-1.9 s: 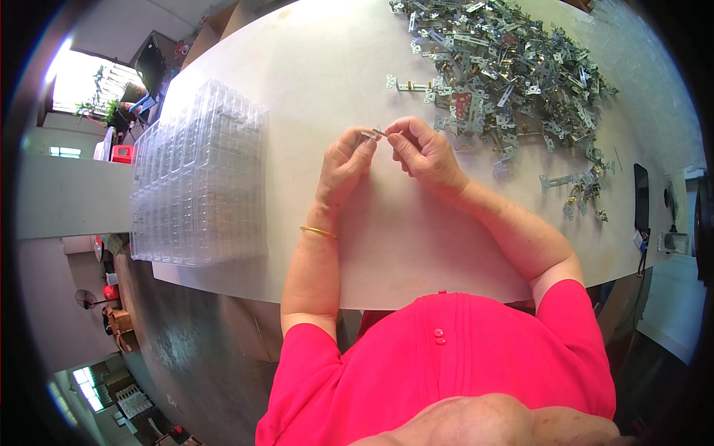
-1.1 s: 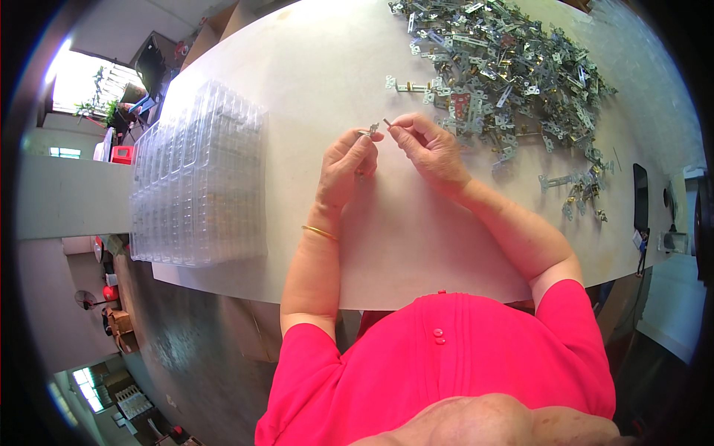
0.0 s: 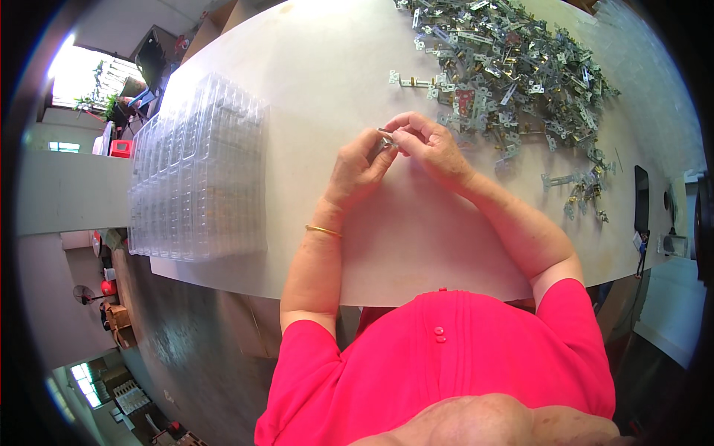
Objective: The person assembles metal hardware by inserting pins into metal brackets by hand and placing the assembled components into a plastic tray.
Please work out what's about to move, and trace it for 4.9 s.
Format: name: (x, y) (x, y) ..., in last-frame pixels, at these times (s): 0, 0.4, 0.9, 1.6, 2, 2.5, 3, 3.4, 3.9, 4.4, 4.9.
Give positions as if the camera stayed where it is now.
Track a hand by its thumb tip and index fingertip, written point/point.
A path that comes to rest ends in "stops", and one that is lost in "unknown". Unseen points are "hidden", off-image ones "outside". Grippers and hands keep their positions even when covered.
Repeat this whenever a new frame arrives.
silver metal bracket: (386, 144) (392, 140) (391, 131) (375, 121) (375, 124) (377, 116) (401, 135) (405, 122) (251, 92) (131, 163) (147, 149)
thin metal pin: (385, 132) (394, 118) (401, 114) (382, 131) (384, 135) (394, 115) (407, 110) (415, 102) (404, 119) (404, 131) (405, 135)
left hand: (395, 148)/(390, 142) (397, 148)/(393, 141) (386, 148)/(391, 121) (380, 142)/(367, 101) (385, 145)/(370, 103) (378, 139)/(371, 106) (398, 154)/(401, 127) (399, 139)/(391, 132) (248, 123)/(244, 117) (129, 159)/(126, 163) (147, 158)/(143, 159)
right hand: (399, 133)/(391, 131) (400, 125)/(398, 119) (406, 118)/(401, 119) (396, 135)/(392, 127) (396, 144)/(394, 137) (405, 123)/(404, 121) (412, 118)/(407, 117) (421, 109)/(416, 109) (410, 125)/(406, 123) (408, 134)/(407, 134) (411, 138)/(409, 136)

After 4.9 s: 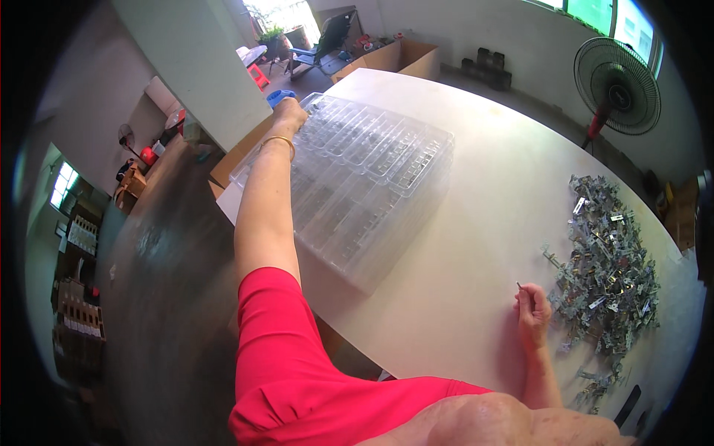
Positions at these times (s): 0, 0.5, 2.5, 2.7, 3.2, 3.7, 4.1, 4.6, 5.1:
thin metal pin: (519, 287) (515, 291) hidden hidden hidden (493, 289) (518, 271) stops
silver metal bracket: hidden hidden hidden hidden (572, 283) (536, 238) (496, 251) (509, 259) (507, 263)
left hand: (302, 115)/(297, 112) (304, 112)/(300, 111) (572, 297)/(564, 290) (575, 291)/(568, 284) (571, 293)/(563, 287) (531, 236)/(537, 237) (496, 244)/(499, 251) (506, 260)/(503, 267) (504, 264)/(500, 269)
right hand: (521, 291)/(521, 289) (519, 297)/(518, 294) (481, 313)/(483, 308) (476, 301)/(478, 296) (485, 306)/(491, 305) (498, 298)/(499, 296) (517, 284)/(516, 282) (526, 281)/(522, 279) (524, 283)/(523, 279)

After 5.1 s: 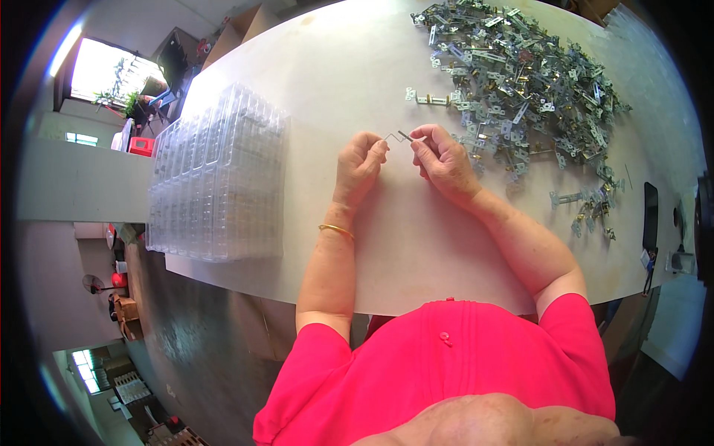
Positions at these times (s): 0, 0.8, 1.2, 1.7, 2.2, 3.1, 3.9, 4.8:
thin metal pin: (405, 136) (419, 126) (405, 135) (405, 139) (407, 143) (418, 128) (404, 140) (398, 143)
left hand: (383, 142)/(385, 148) (385, 145)/(391, 153) (373, 138)/(381, 146) (380, 145)/(384, 152) (383, 151)/(386, 159) (363, 135)/(392, 135) (379, 138)/(391, 151) (396, 150)/(393, 160)

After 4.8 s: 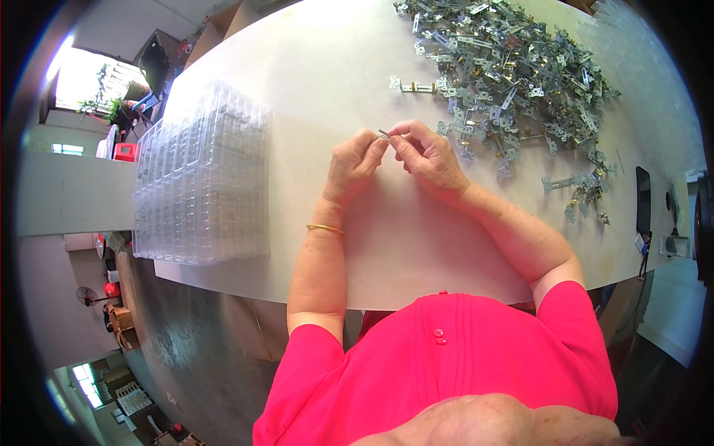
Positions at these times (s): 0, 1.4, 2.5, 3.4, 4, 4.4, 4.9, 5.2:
thin metal pin: (384, 133) (384, 131) (402, 115) (388, 131) (387, 136) (386, 136) (399, 129) (402, 125)
silver metal bracket: (380, 138) (389, 143) (383, 124) (378, 126) (374, 130) (368, 126) (363, 119) (307, 109)
left hand: (382, 140)/(379, 150) (385, 143)/(385, 153) (379, 141)/(385, 136) (379, 136)/(374, 125) (366, 138)/(366, 132) (365, 135)/(359, 132) (364, 128)/(359, 128) (306, 121)/(297, 118)
right hand: (394, 143)/(393, 139) (400, 134)/(391, 137) (409, 121)/(406, 118) (401, 140)/(398, 136) (398, 145)/(397, 143) (397, 143)/(396, 142) (408, 137)/(404, 138) (410, 133)/(406, 134)

